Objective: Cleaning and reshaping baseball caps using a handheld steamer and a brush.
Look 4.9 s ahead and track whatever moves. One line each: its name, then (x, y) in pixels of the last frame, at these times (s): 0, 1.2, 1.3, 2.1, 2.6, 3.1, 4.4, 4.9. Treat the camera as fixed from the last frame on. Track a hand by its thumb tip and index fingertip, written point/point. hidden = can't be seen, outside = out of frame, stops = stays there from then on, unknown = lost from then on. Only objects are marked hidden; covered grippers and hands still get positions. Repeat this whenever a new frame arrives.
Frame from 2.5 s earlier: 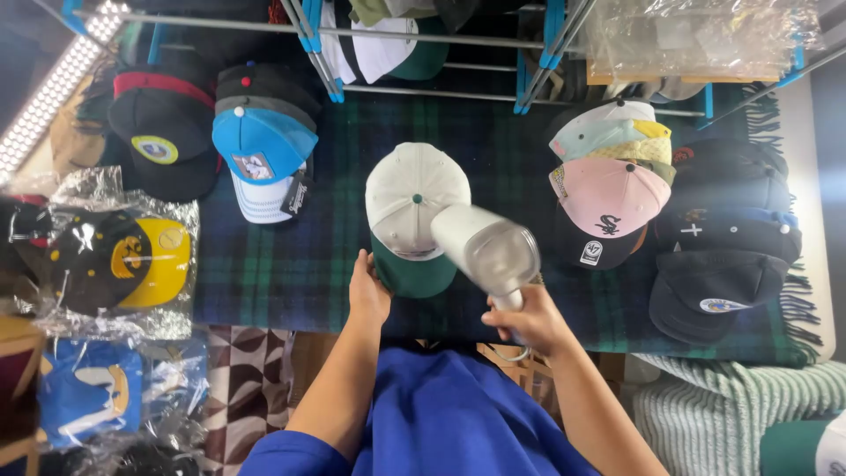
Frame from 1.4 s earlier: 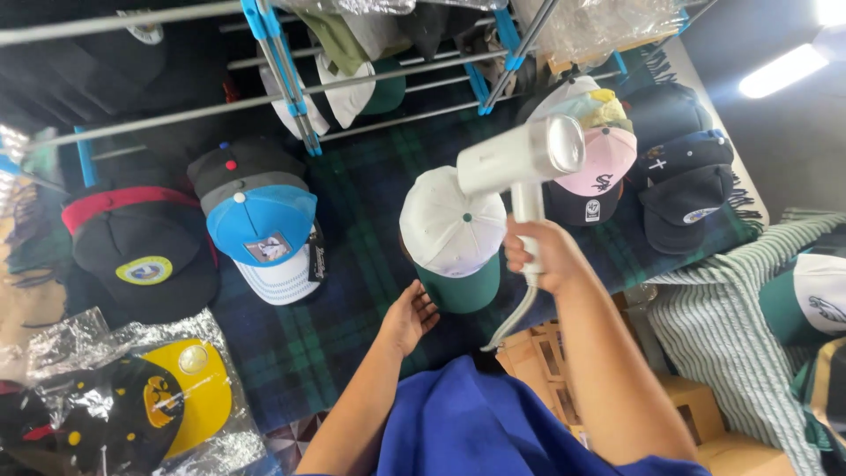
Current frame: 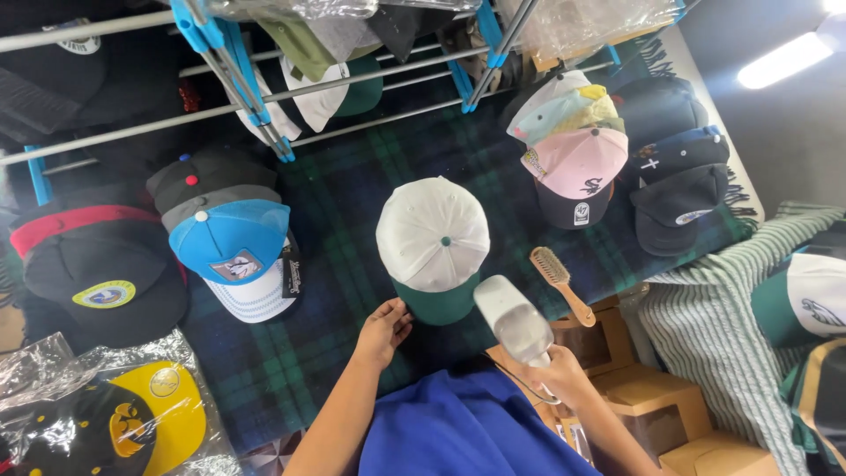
white cap with green brim: (434, 249) (434, 249) (434, 249) (438, 243) (455, 252) (473, 337) (448, 281) (454, 270)
white handheld steamer: (516, 325) (497, 209) (497, 213) (517, 203) stops
left hand: (401, 302)/(404, 304) (448, 288)/(397, 292) (448, 290)/(397, 292) (404, 267)/(384, 246) (412, 285)/(389, 239) (419, 343)/(413, 334) (388, 266)/(375, 258) (406, 237)/(373, 231)
right hand: (525, 373)/(539, 383) (495, 241)/(500, 255) (498, 246)/(507, 261) (490, 230)/(476, 197) (511, 235)/(499, 210) (521, 303)/(512, 302) (498, 223)/(487, 217) (483, 190)/(478, 184)

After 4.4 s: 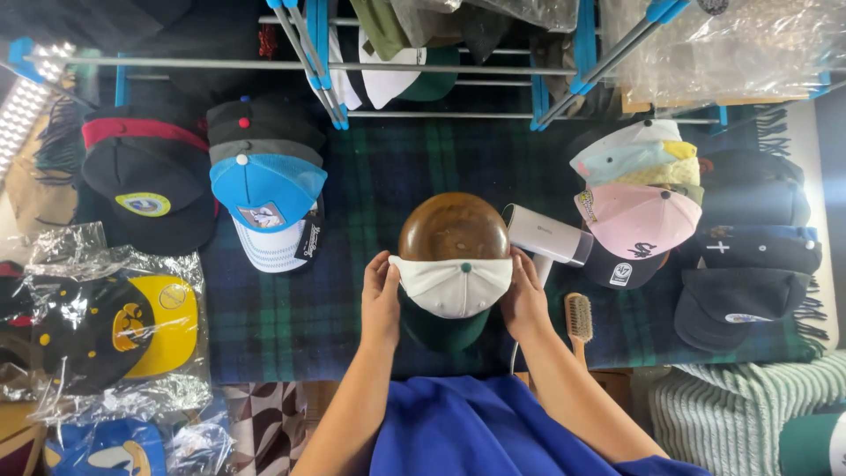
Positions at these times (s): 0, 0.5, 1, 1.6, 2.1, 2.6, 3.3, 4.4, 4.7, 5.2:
white cap with green brim: (451, 299) (457, 293) (455, 297) (460, 296) (461, 291) (464, 302) (433, 339) (366, 330) (405, 348) (532, 316)
left hand: (393, 267)/(386, 254) (415, 248)/(390, 228) (431, 248)/(395, 224) (396, 238)/(406, 214) (383, 222)/(414, 205) (382, 233)/(401, 218) (354, 303)/(378, 325) (260, 314)/(308, 302) (304, 328)/(346, 315) (492, 349)/(502, 340)
right hand: (520, 258)/(512, 248) (514, 222)/(512, 213) (498, 237)/(503, 217) (505, 234)/(504, 213) (520, 203)/(484, 197) (514, 225)/(504, 217) (473, 294)/(460, 292) (421, 294)/(390, 318) (453, 312)/(437, 334) (594, 312)/(573, 305)

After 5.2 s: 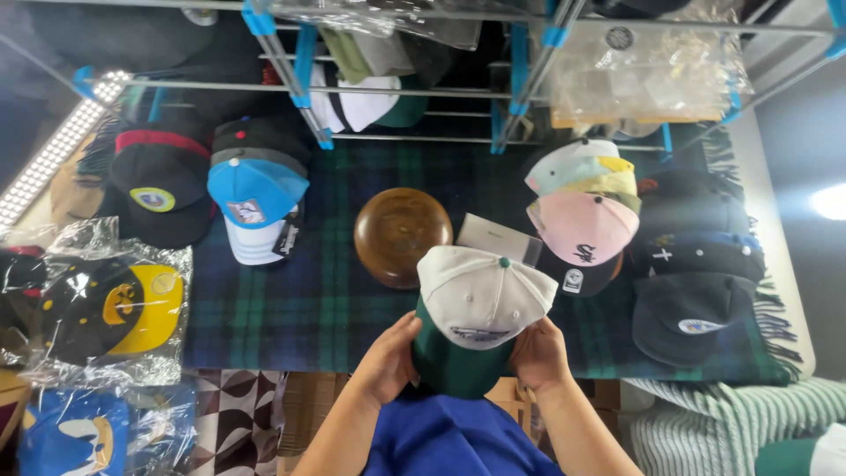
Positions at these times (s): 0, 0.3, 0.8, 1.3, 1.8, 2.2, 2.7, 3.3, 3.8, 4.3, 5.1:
white cap with green brim: (478, 312) (482, 298) (338, 196) (348, 168) (374, 195) (361, 204) (343, 178) stops
pink cap with black brim: (583, 238) (583, 238) (583, 238) (583, 238) (583, 238) (583, 238) (583, 238) (583, 238) (583, 238) (583, 238) (534, 281)
left hand: (420, 320)/(433, 316) (431, 330)/(436, 318) (289, 238)/(283, 215) (342, 211)/(338, 201) (382, 222)/(382, 229) (325, 211)/(333, 210) (303, 166)/(306, 159) (308, 172)/(318, 172) (518, 268)/(525, 268) (562, 270)/(539, 277) (515, 254)/(517, 246)
right hand: (537, 310)/(517, 303) (537, 301)/(527, 293) (384, 223)/(386, 198) (359, 173)/(378, 159) (388, 165)/(388, 145) (384, 167)/(392, 155) (399, 179)/(407, 182) (417, 154)/(415, 154) (591, 290)/(594, 291) (614, 307)/(606, 303) (549, 339)/(535, 334)

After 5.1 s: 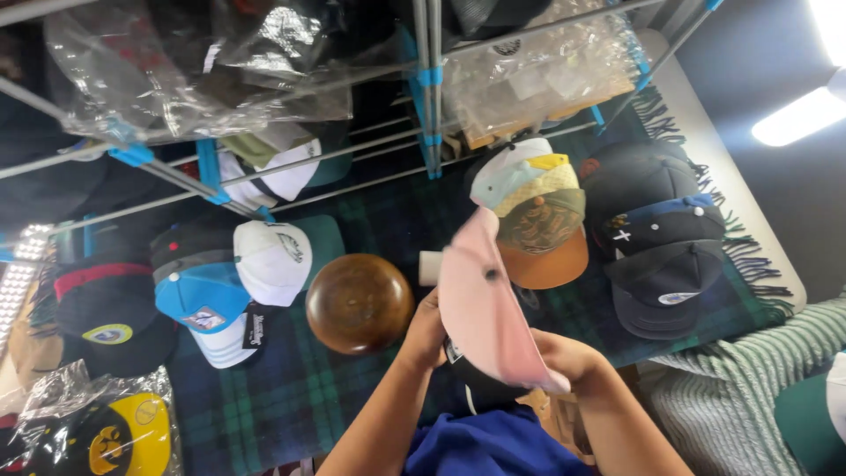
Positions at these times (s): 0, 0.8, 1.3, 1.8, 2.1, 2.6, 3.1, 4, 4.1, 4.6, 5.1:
pink cap with black brim: (489, 317) (352, 306) (365, 311) (353, 318) (356, 314) (358, 309) (363, 310) (371, 312) (371, 312) (368, 310) (364, 323)
wooden brush: hidden hidden hidden hidden hidden hidden hidden (526, 346) (534, 329) (410, 278) (415, 274)
left hand: (463, 294)/(466, 282) (290, 309)/(291, 300) (318, 340)/(322, 337) (359, 366)/(306, 330) (385, 362)/(308, 336) (381, 354)/(314, 331) (390, 358)/(324, 334) (378, 365)/(328, 335) (371, 368)/(325, 337) (317, 316)/(317, 300) (322, 323)/(310, 315)
right hand: (522, 370)/(509, 367) (403, 271)/(393, 251) (393, 252)/(398, 246) (359, 255)/(352, 254) (359, 254)/(350, 255) (369, 262)/(354, 253) (369, 265)/(357, 254) (528, 368)/(545, 353) (537, 356)/(553, 341) (400, 279)/(431, 280) (403, 285)/(415, 293)

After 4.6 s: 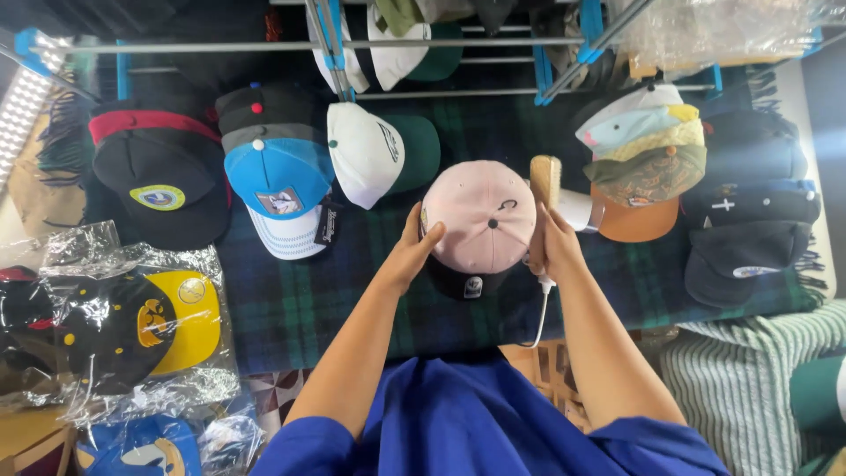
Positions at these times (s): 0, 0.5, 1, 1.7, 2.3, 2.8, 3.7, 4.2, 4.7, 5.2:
pink cap with black brim: (477, 225) (468, 237) stops
wooden brush: (543, 198) (528, 197) (546, 235) (504, 221) (488, 205) (533, 211) (477, 231) (532, 255) (523, 285) (531, 252)
left hand: (445, 218)/(420, 203) (452, 227)/(415, 217) (474, 251)/(427, 213) (480, 256)/(427, 205) (477, 263)/(426, 214) (476, 260)/(421, 211) (477, 263)/(421, 212) (480, 267)/(436, 206) (479, 266)/(442, 207) (481, 266)/(443, 205)
right hand: (533, 197)/(543, 207) (515, 207)/(509, 218) (554, 262)/(559, 240) (537, 245)/(523, 224) (529, 224)/(516, 225) (546, 237)/(541, 223) (504, 264)/(493, 245) (527, 289)/(535, 271) (508, 320)/(528, 297) (519, 284)/(538, 257)

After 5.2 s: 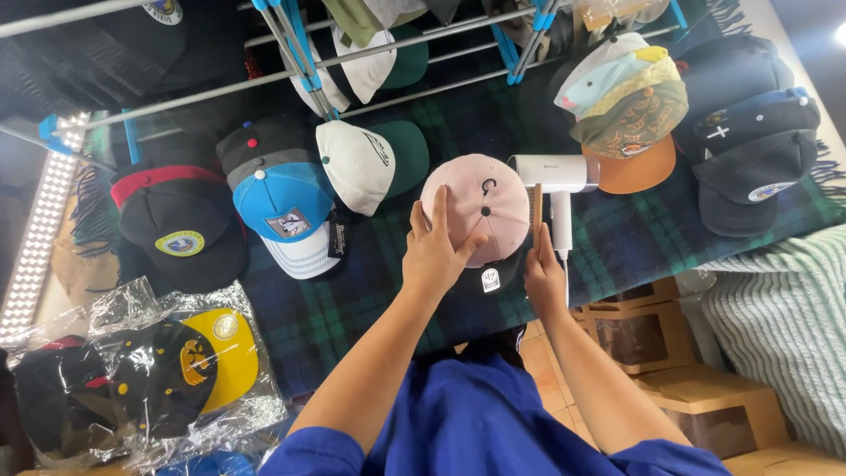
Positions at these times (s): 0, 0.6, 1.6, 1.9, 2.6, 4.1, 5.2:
wooden brush: (537, 218) (517, 226) (518, 263) (493, 255) (536, 233) (441, 165) (443, 164)
left hand: (487, 234)/(438, 187) (483, 241)/(437, 189) (484, 238)/(437, 188) (483, 241)/(438, 189) (484, 237)/(437, 185) (473, 212)/(431, 198) (430, 185)/(431, 159)
right hand: (533, 252)/(545, 222) (522, 270)/(528, 243) (501, 282)/(530, 260) (467, 316)/(475, 274) (550, 263)/(544, 245) (484, 201)/(462, 158) (493, 176)/(482, 164)

